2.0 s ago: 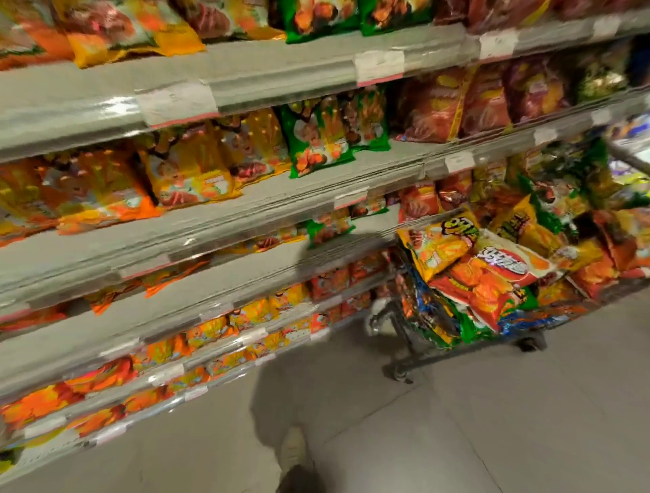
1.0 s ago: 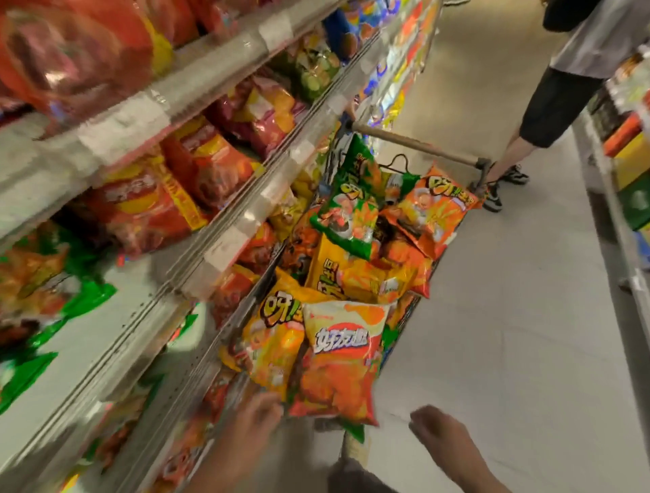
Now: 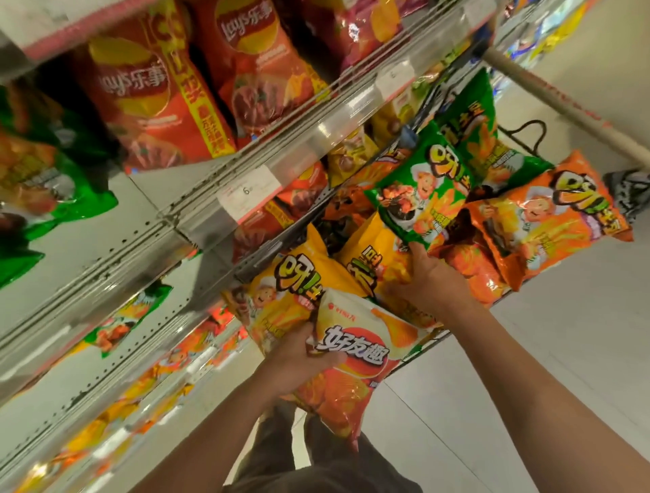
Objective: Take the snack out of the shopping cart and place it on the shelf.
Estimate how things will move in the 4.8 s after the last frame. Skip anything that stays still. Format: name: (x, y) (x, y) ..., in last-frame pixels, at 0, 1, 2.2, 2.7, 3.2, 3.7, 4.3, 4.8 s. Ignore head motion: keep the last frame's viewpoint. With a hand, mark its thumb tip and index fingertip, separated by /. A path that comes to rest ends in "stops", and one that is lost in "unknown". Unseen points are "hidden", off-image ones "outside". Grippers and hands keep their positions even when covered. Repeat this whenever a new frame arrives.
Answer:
red and white chip bag: (350, 364) (117, 463) outside outside outside outside outside outside
yellow potato stick bag: (384, 264) (278, 381) (133, 441) (185, 379) outside outside outside outside
left hand: (347, 352)/(334, 328) (94, 469)/(99, 417) outside outside outside outside outside unknown
right hand: (381, 283)/(413, 240) (269, 377)/(303, 331) (146, 380)/(159, 370) (169, 353)/(209, 317) outside outside outside unknown

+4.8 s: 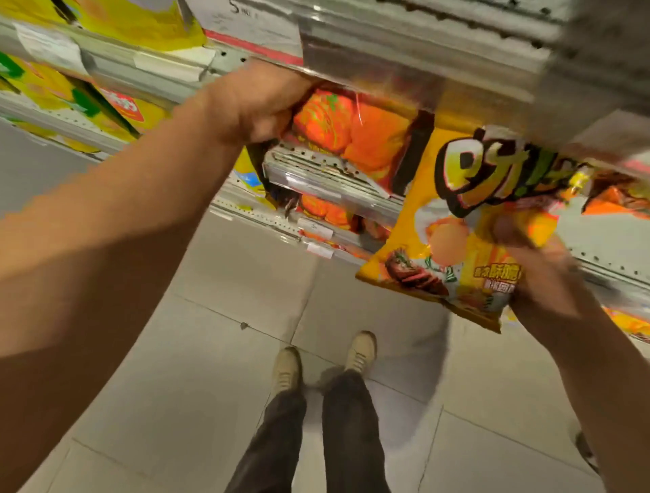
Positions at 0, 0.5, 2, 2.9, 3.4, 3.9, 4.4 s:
red and white chip bag: (333, 170) (339, 117) hidden hidden hidden hidden hidden
yellow potato stick bag: (452, 251) (433, 201) outside outside outside outside outside

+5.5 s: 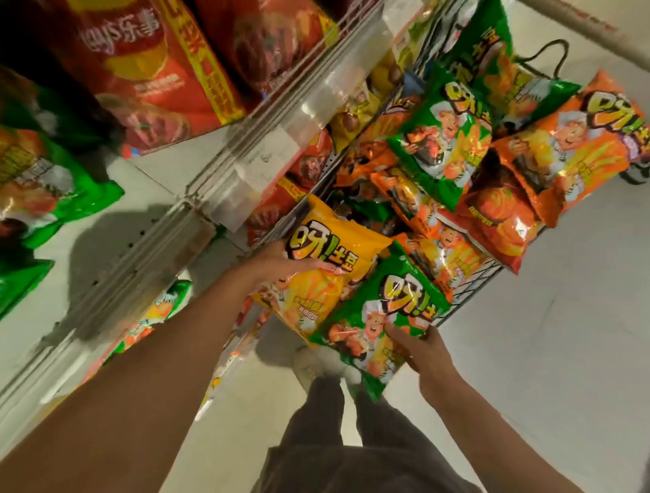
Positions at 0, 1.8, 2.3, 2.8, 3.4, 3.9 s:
yellow potato stick bag: (317, 266) (173, 380) (176, 377) (179, 374) (126, 444) outside
green potato stick bag: (381, 318) (201, 265) (200, 242) (200, 246) (197, 261) (197, 261)
left hand: (330, 262)/(316, 250) (159, 411)/(153, 396) unknown
right hand: (384, 327)/(398, 317) (200, 255)/(200, 225) (208, 247)/(202, 213) (210, 254)/(213, 225) (161, 416)/(127, 396) outside/(59, 476)

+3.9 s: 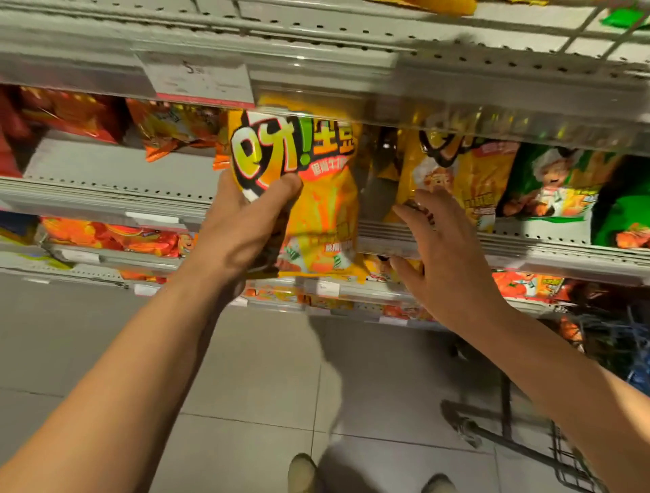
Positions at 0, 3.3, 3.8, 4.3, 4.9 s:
yellow potato stick bag: (300, 193) hidden hidden (341, 180) (341, 180)
green potato stick bag: hidden outside outside outside (618, 425)
left hand: (298, 173)/(280, 169) outside outside unknown
right hand: (394, 262)/(401, 213) outside outside unknown

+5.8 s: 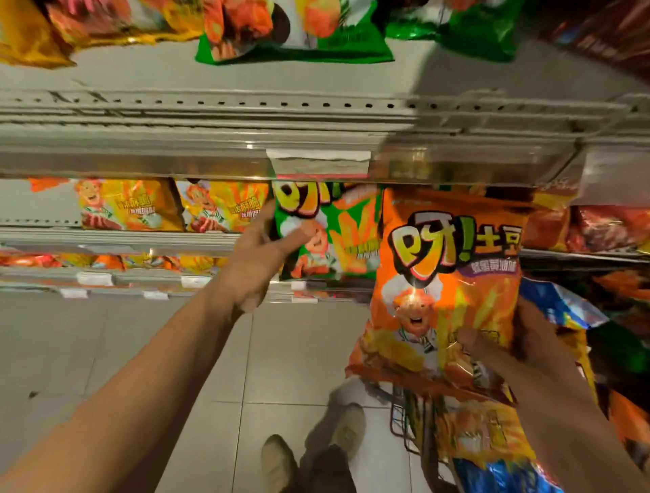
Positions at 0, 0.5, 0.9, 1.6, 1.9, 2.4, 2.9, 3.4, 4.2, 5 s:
green potato stick bag: (327, 229) (331, 192) (336, 191) (347, 191) (344, 187) (332, 189) stops
orange potato stick bag: (444, 295) (420, 314) (413, 319) (407, 338) (390, 339) (303, 318) outside outside outside outside
left hand: (315, 222)/(309, 206) (312, 201)/(302, 183) (317, 203)/(308, 186) (343, 225)/(331, 164) (341, 228)/(331, 165) (236, 254)/(219, 206) (6, 279)/outside outside (4, 235)/outside (145, 288)/(142, 237)
right hand: (467, 334)/(474, 295) (446, 371)/(461, 312) (430, 368)/(456, 322) (428, 394)/(449, 341) (412, 395)/(432, 337) (328, 369)/(351, 310) outside/(69, 283) (0, 206)/(17, 186) (43, 200)/(56, 167) (176, 310)/(190, 270)

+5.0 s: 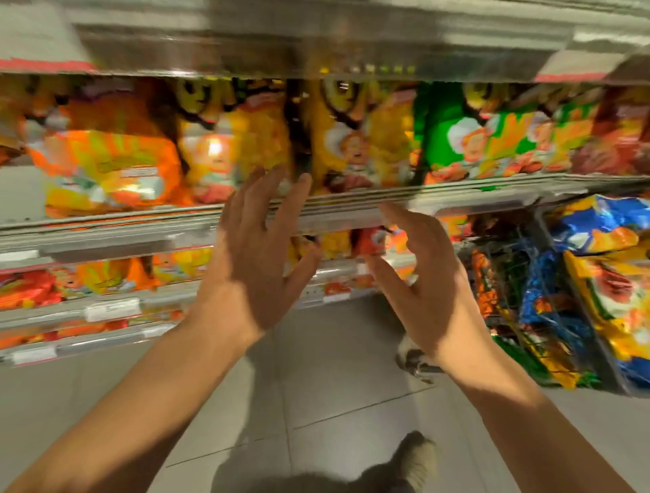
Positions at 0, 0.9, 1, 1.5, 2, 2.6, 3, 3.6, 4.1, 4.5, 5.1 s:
orange potato stick bag: hidden outside outside outside outside outside outside (341, 355) outside outside outside
red and white chip bag: hidden outside outside outside outside outside outside (528, 341) (217, 310) (124, 222) (91, 217)
left hand: (331, 246)/(312, 187) outside outside outside outside outside outside (316, 354)/(288, 302) outside outside outside
right hand: (386, 259)/(397, 208) outside outside outside outside outside outside (563, 420)/(574, 351) (184, 373)/(211, 289) (69, 241)/(105, 167) outside/(46, 225)

